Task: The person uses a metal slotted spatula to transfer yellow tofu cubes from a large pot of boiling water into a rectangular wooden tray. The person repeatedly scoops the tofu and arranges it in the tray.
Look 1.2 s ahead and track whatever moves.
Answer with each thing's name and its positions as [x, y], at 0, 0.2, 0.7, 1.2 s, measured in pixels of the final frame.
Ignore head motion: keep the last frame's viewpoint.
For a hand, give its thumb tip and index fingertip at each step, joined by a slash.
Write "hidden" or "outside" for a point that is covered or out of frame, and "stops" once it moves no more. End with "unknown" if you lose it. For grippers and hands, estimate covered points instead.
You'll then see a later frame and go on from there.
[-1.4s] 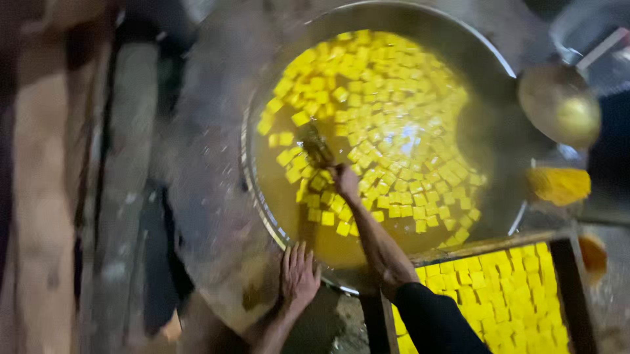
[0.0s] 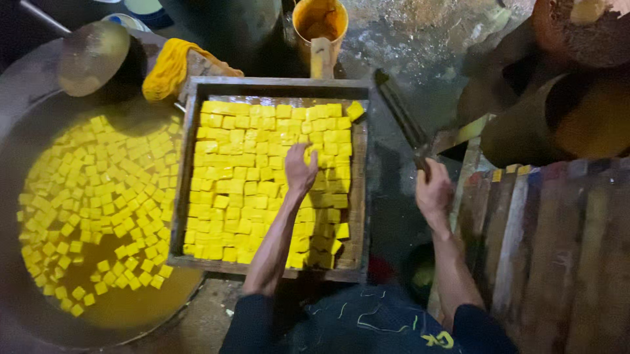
metal slotted spatula: [403, 120] [517, 175] hidden hidden
yellow tofu cube: [355, 110] [359, 100] [353, 105] [343, 95]
left hand: [314, 152]/[309, 144] [351, 115]/[349, 101] [358, 121]/[352, 105] [245, 206]/[217, 210]
right hand: [422, 172]/[426, 161] [523, 191]/[531, 182] [590, 191]/[594, 186] [561, 128]/[565, 119]

